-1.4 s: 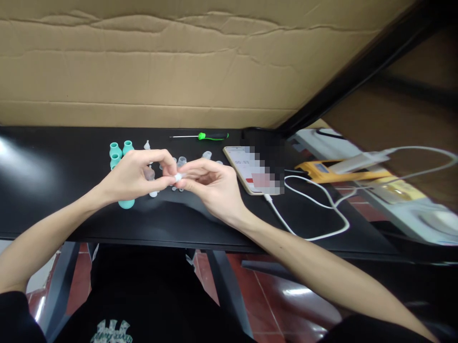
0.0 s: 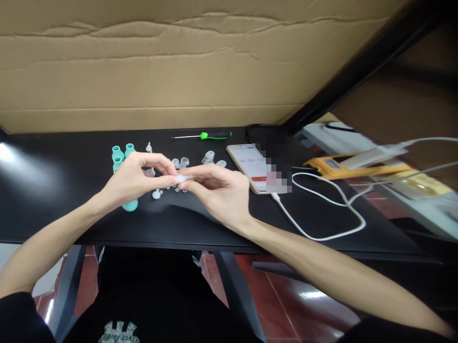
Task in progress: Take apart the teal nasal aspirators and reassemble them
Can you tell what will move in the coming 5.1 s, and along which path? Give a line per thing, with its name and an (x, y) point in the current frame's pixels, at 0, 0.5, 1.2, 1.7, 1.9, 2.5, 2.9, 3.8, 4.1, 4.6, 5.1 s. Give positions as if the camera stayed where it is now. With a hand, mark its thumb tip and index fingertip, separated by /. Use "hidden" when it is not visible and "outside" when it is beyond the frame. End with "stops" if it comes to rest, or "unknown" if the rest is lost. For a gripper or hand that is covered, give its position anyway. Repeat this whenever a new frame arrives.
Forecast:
white nozzle tip: (181, 178) (182, 182) (184, 176) (174, 185) (175, 183) (181, 177) (185, 172) (184, 182) (186, 176) stops
clear plastic tube: (150, 172) (149, 172) (154, 173) hidden hidden hidden (173, 177) (172, 186) (174, 177) (169, 182) (170, 180)
teal rubber bulb: (130, 205) (130, 205) (130, 205) (130, 205) (130, 205) (130, 205) (130, 205) (130, 205) (130, 205) (141, 202) (149, 181)
left hand: (181, 180)/(176, 183) (183, 185)/(177, 187) (183, 202)/(182, 161) (177, 214)/(201, 157) (175, 216)/(199, 164) (174, 210)/(202, 176) (174, 190)/(198, 169) (162, 181)/(172, 192) (153, 170)/(158, 163) (149, 201)/(143, 198) (167, 188)/(154, 175)
right hand: (173, 184)/(179, 178) (174, 189)/(180, 181) (178, 183)/(181, 177) (168, 192)/(169, 192) (165, 194)/(169, 198) (168, 188)/(170, 196) (181, 173)/(181, 174) (181, 184)/(174, 184) (186, 177)/(176, 172) (173, 190)/(171, 179) (174, 188)/(167, 175)

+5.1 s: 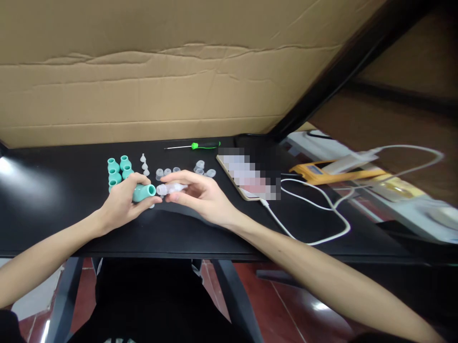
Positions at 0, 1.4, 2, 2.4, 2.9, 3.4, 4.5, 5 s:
white nozzle tip: (176, 188) (165, 205) (169, 191) (169, 195) (168, 200) (80, 129) (103, 130) (104, 128)
clear plastic tube: (162, 191) hidden (159, 192) (158, 195) (156, 200) (82, 137) (107, 139) (107, 136)
teal rubber bulb: (142, 192) (157, 204) (142, 197) (141, 198) (138, 202) (85, 144) (109, 146) (109, 144)
left hand: (160, 199)/(148, 186) (162, 203)/(151, 204) (164, 207)/(153, 196) (163, 206)/(156, 201) (158, 216)/(152, 208) (84, 138)/(79, 133) (110, 145)/(108, 136) (106, 154)/(109, 153)
right hand: (166, 199)/(160, 186) (163, 209)/(158, 203) (170, 196)/(165, 194) (176, 194)/(170, 195) (179, 196)/(175, 200) (190, 182)/(216, 205) (176, 188)/(170, 190) (166, 194)/(161, 195)

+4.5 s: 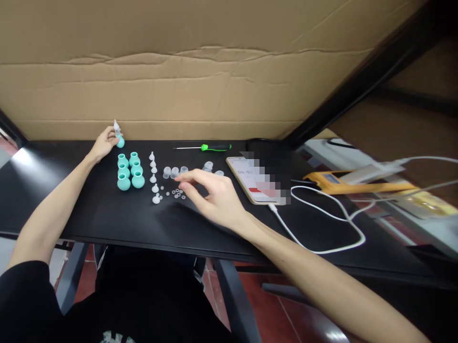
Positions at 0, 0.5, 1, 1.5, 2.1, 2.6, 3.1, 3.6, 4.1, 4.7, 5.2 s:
teal rubber bulb: (138, 179) (138, 179) (140, 181) (143, 186) (147, 200) (145, 198) (140, 198) stops
white nozzle tip: (156, 199) (156, 199) (156, 199) (156, 199) (156, 199) (156, 199) (156, 199) (160, 195) (177, 182) (180, 191) (181, 196)
small clear ring: hidden hidden hidden hidden hidden hidden (190, 171) (188, 169) (187, 180) hidden hidden
left hand: (120, 140)/(120, 132) (117, 147)/(120, 147) (139, 177)/(137, 174) (143, 191)/(140, 188) (155, 211)/(148, 196) (149, 200)/(150, 196) (150, 178)/(152, 179) (158, 190)/(151, 195) (172, 187)/(174, 183) (170, 196)/(171, 197) (168, 198)/(173, 199)
right hand: (183, 184)/(176, 186) (172, 190)/(167, 191) (178, 190)/(175, 194) (170, 191)/(167, 195) (177, 194)/(174, 197) (179, 185)/(179, 191) (191, 169)/(190, 172) (191, 167)/(193, 168) (187, 177)/(187, 181) (181, 194)/(186, 193) (181, 197)/(182, 194)

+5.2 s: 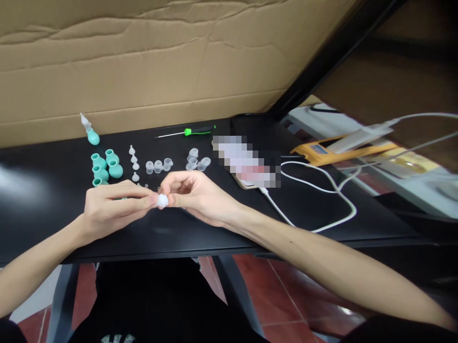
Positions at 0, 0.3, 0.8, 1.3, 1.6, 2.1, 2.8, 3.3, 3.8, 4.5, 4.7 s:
white nozzle tip: (162, 201) (161, 204) (162, 201) (146, 191) (133, 186) (137, 190) (119, 175) hidden hidden hidden hidden
clear plastic tube: (150, 167) (150, 167) (150, 167) (150, 167) (150, 167) (150, 167) (150, 167) (150, 170) (153, 177) (158, 185) (159, 185)
small clear ring: hidden hidden hidden hidden hidden (165, 194) (172, 176) (170, 173) (163, 174) hidden hidden
left hand: (150, 205)/(154, 208) (150, 205)/(152, 209) (154, 204)/(156, 208) (144, 192)/(143, 189) (130, 181)/(128, 187) (138, 193)/(134, 191) (134, 159)/(117, 169) (150, 170)/(145, 166) (148, 179)/(143, 184) (154, 189)/(150, 186) (151, 188)/(151, 185)
right hand: (161, 206)/(164, 198) (157, 212)/(164, 202) (158, 207)/(167, 198) (152, 188)/(159, 188) (166, 186)/(163, 192) (169, 190)/(167, 195) (179, 179)/(178, 178) (170, 173)/(175, 173) (162, 178)/(163, 176) (157, 189)/(162, 179) (159, 191)/(163, 179)

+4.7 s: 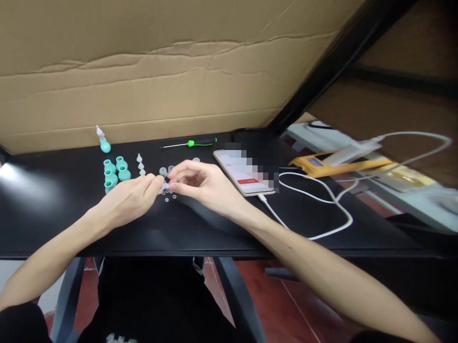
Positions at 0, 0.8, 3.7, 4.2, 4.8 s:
clear plastic tube: (165, 187) (169, 191) (121, 174) (132, 172) (139, 174)
left hand: (157, 189)/(157, 188) (163, 194)/(162, 194) (120, 168)/(126, 170) (140, 175)/(144, 174) (146, 180)/(149, 164)
right hand: (164, 192)/(169, 182) (165, 196)/(170, 188) (137, 217)/(124, 192) (146, 183)/(132, 174) (141, 185)/(141, 173)

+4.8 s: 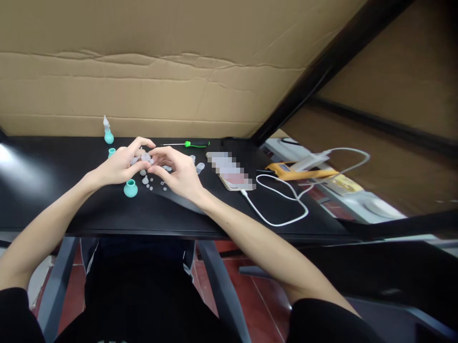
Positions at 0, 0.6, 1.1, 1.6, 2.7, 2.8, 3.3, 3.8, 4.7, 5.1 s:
white nozzle tip: (134, 161) (135, 165) (143, 174) (141, 177) (155, 152) (155, 153) (154, 154) (156, 152) (157, 157) (155, 164)
clear plastic tube: (147, 158) (155, 154) (159, 156) (166, 155) (161, 154) (160, 156) (164, 158) (160, 156) (162, 165) (159, 169)
left hand: (151, 165)/(154, 152) (146, 142)/(149, 133) (144, 156)/(150, 160) (141, 172)/(140, 177) (153, 155)/(155, 152) (153, 156)/(153, 153) (154, 155)/(153, 154) (153, 155)/(154, 152) (154, 159)/(156, 158) (154, 165)/(155, 164)
right hand: (146, 169)/(147, 158) (153, 159)/(157, 157) (155, 160)/(163, 159) (164, 155)/(162, 148) (162, 153)/(163, 154) (162, 153)/(161, 157) (156, 161)/(158, 163) (161, 154)/(156, 158) (161, 148)/(158, 174) (159, 155)/(154, 177)

